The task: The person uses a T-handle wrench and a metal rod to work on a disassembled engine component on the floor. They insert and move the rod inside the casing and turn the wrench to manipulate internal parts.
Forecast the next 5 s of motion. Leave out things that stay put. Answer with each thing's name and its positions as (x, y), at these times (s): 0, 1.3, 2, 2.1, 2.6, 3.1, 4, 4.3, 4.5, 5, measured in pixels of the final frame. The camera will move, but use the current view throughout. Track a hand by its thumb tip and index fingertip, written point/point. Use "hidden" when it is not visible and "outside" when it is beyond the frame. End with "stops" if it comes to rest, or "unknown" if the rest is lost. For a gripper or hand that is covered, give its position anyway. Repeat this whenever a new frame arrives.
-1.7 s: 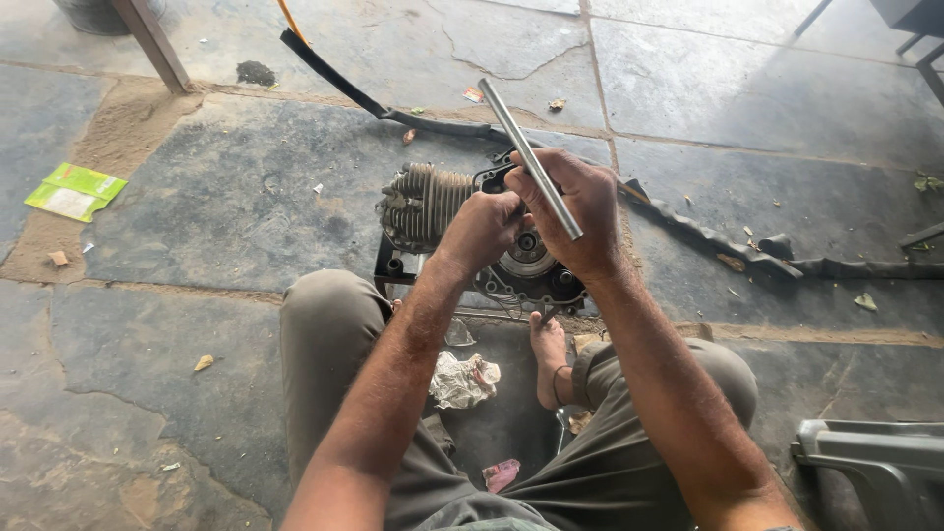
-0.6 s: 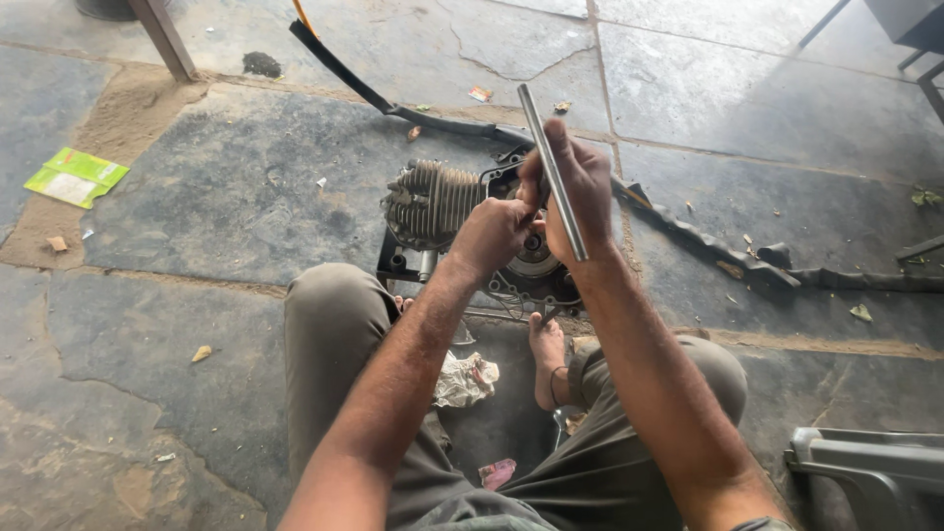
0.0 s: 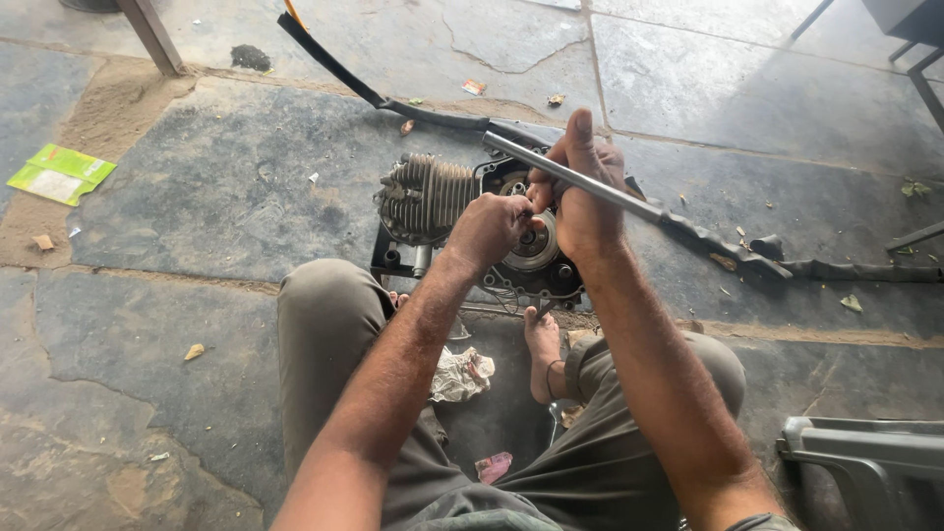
metal T-handle wrench: (569, 176) (519, 162) (512, 155) (494, 156) (502, 185) (519, 194) (535, 171) (528, 183) (528, 182) (528, 175)
left hand: (542, 219)/(529, 218) (512, 225)/(503, 233) (516, 224)/(510, 228) (509, 221)/(512, 222) (511, 229)/(507, 203) (515, 235)/(503, 246) (524, 241)/(531, 236) (523, 243)/(526, 242) (526, 242)/(526, 244) (527, 229)/(525, 237)
right hand: (590, 126)/(550, 176) (496, 183)/(508, 178) (491, 173)/(490, 158) (506, 189)/(486, 161) (524, 158)/(497, 194) (559, 133)/(521, 209) (524, 196)/(527, 185) (521, 196)/(524, 192) (521, 202)/(526, 193) (538, 218)/(535, 161)

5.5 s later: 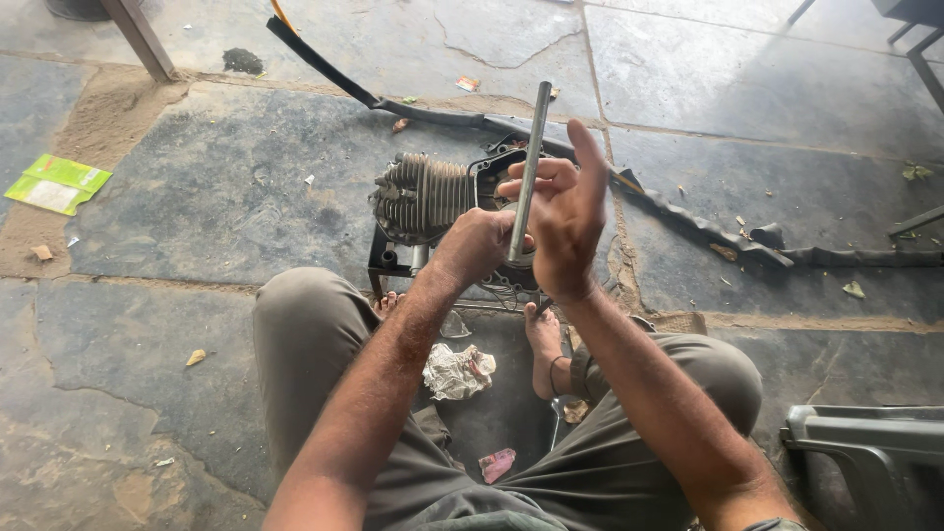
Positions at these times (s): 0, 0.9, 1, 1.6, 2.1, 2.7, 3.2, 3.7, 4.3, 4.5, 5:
metal T-handle wrench: (529, 171) (573, 166) (574, 162) (537, 191) (565, 207) (577, 152) (580, 156) (564, 165) (567, 168) (601, 160) (564, 202)
left hand: (523, 229)/(523, 238) (550, 235)/(547, 231) (546, 238)/(545, 234) (537, 244)/(541, 240) (548, 248)/(545, 247) (550, 229)/(555, 219) (548, 226)/(553, 219) (548, 228)/(550, 226) (554, 230)/(545, 230) (557, 232)/(551, 224) (555, 245)/(541, 242)
right hand: (540, 201)/(562, 129) (564, 182)/(543, 152) (563, 176)/(543, 152) (562, 214)/(532, 190) (564, 178)/(534, 176) (537, 178)/(548, 170) (538, 180)/(553, 173) (588, 173)/(553, 177) (554, 204)/(549, 158) (583, 159)/(547, 168) (625, 163)/(546, 213)

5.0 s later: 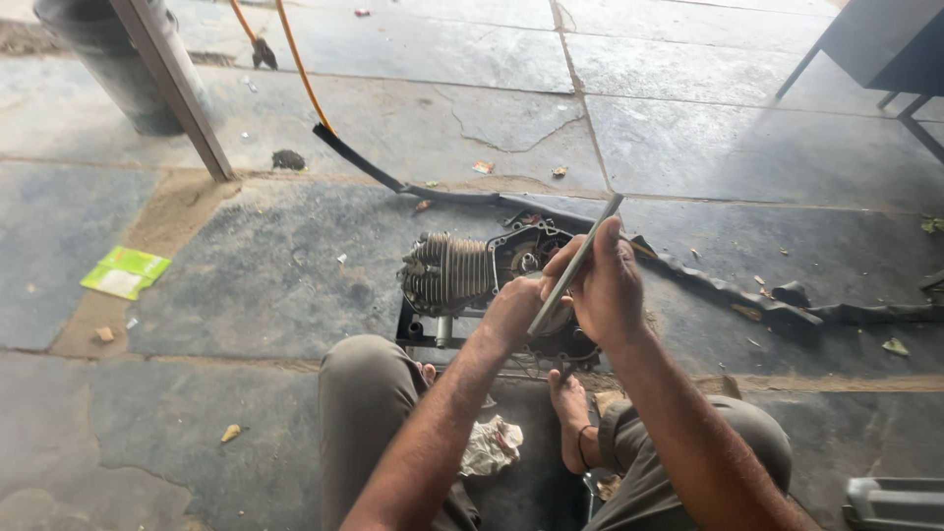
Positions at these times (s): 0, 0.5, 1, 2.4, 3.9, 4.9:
metal T-handle wrench: (575, 263) (554, 261) (520, 266) (575, 211) (551, 254) (532, 268)
left hand: (572, 301)/(559, 299) (563, 303)/(560, 301) (551, 309)/(544, 309) (556, 289)/(553, 289) (550, 280)/(545, 231) (545, 302)/(556, 283)
right hand: (623, 228)/(560, 273) (568, 299)/(572, 247) (577, 283)/(564, 237) (549, 244)/(552, 244) (586, 212)/(538, 266) (564, 265)/(584, 208)

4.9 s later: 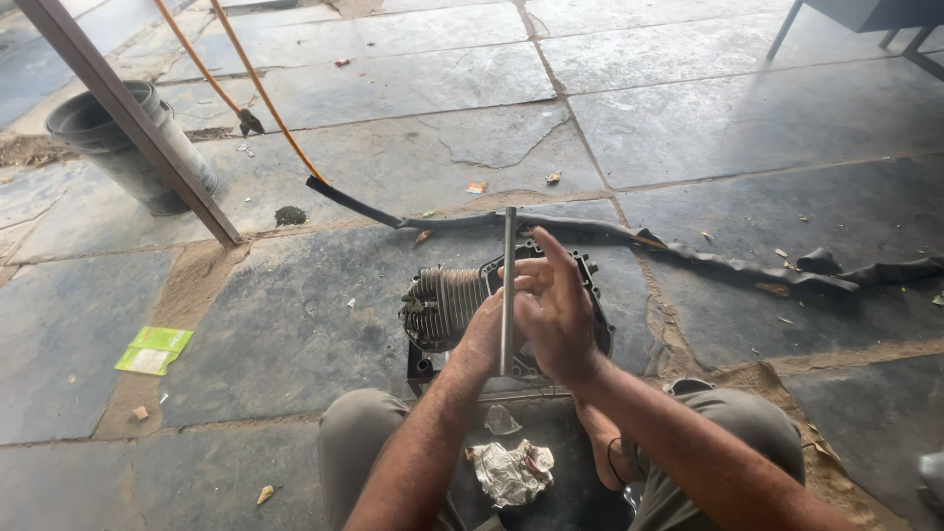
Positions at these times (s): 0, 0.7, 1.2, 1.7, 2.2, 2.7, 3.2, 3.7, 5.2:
metal T-handle wrench: (509, 291) (493, 293) (560, 219) (590, 216) (536, 225) (520, 232) (535, 263) (524, 250) (521, 223)
left hand: (537, 318)/(545, 297) (529, 307)/(537, 298) (536, 295)/(527, 294) (546, 288)/(542, 279) (536, 295)/(537, 291) (530, 295)/(531, 293) (537, 302)/(527, 308) (539, 301)/(525, 303) (532, 300)/(526, 297)
right hand: (522, 290)/(538, 229) (521, 292)/(490, 284) (524, 247)/(529, 240) (543, 245)/(549, 246) (505, 254)/(513, 242) (494, 263)/(500, 247) (531, 231)/(507, 278) (520, 276)/(500, 246) (492, 263)/(496, 255)

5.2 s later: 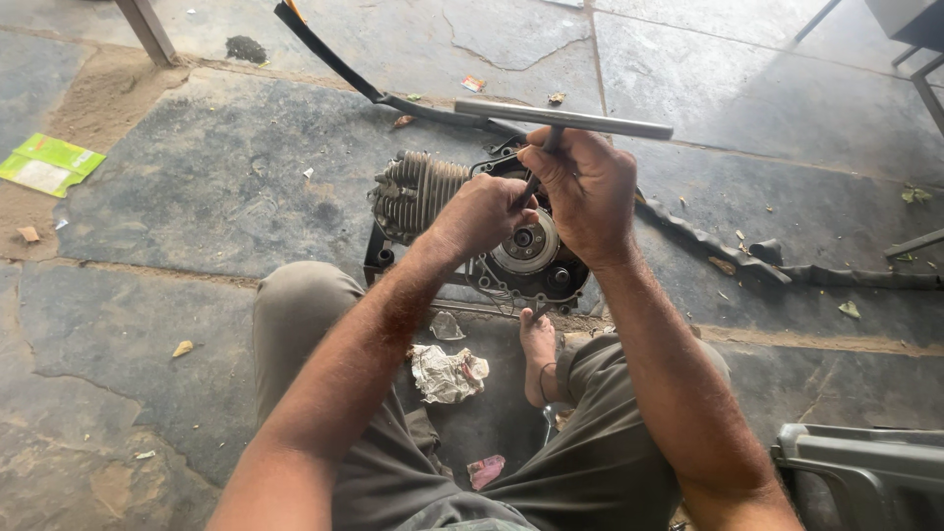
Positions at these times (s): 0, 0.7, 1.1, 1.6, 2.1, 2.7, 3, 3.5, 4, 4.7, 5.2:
metal T-handle wrench: (561, 119) (522, 135) (521, 131) (476, 160) (491, 177) (497, 192) (509, 172) (517, 144) (510, 149) (533, 152) (529, 163)
left hand: (538, 215)/(531, 210) (524, 222)/(520, 223) (525, 223)/(521, 224) (508, 230)/(503, 218) (506, 218)/(514, 212) (516, 226)/(515, 218) (516, 222)/(509, 207) (529, 214)/(520, 209) (523, 222)/(516, 213) (534, 246)/(529, 236) (532, 230)/(525, 229)
right hand: (526, 152)/(530, 146) (493, 164)/(504, 153) (493, 165)/(502, 151) (470, 195)/(471, 183) (509, 172)/(477, 192) (507, 199)/(481, 177) (529, 176)/(510, 213) (508, 184)/(502, 161) (499, 180)/(501, 173) (508, 194)/(517, 186) (503, 199)/(517, 189)

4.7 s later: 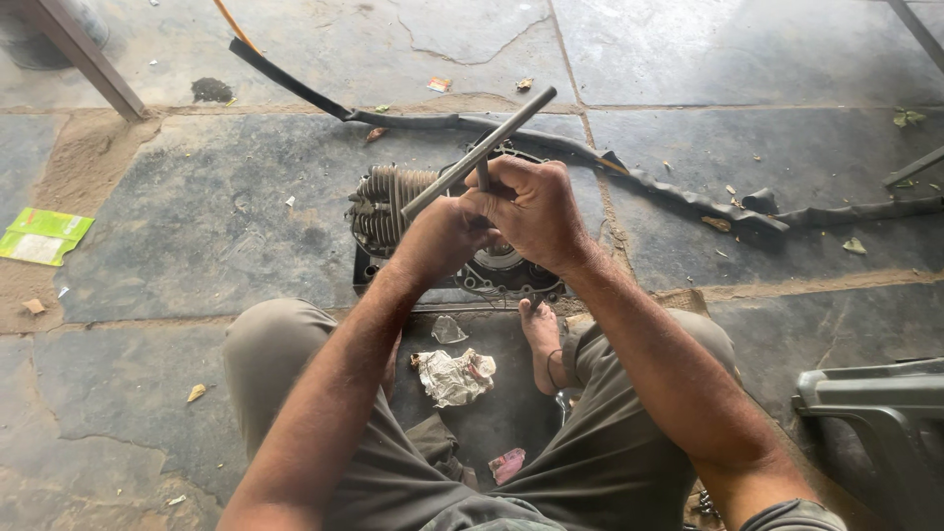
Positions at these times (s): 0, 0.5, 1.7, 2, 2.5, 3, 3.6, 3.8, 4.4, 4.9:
metal T-handle wrench: (481, 152) (480, 163) (482, 162) (458, 164) (456, 196) (469, 194) (474, 212) (470, 211) (468, 223) (457, 219)
left hand: (503, 243)/(497, 233) (498, 227)/(492, 228) (499, 231)/(493, 222) (496, 236)/(493, 231) (493, 244)/(486, 230) (485, 235)/(481, 244) (488, 249)/(474, 185) (493, 246)/(471, 186) (488, 242)/(475, 207) (489, 256)/(488, 251)
right hand: (461, 199)/(469, 190) (458, 205)/(470, 192) (459, 204)/(468, 190) (485, 187)/(463, 189) (492, 163)/(465, 205) (475, 234)/(462, 179) (511, 155)/(472, 222) (497, 166)/(456, 208) (490, 183)/(450, 235) (475, 250)/(454, 189)

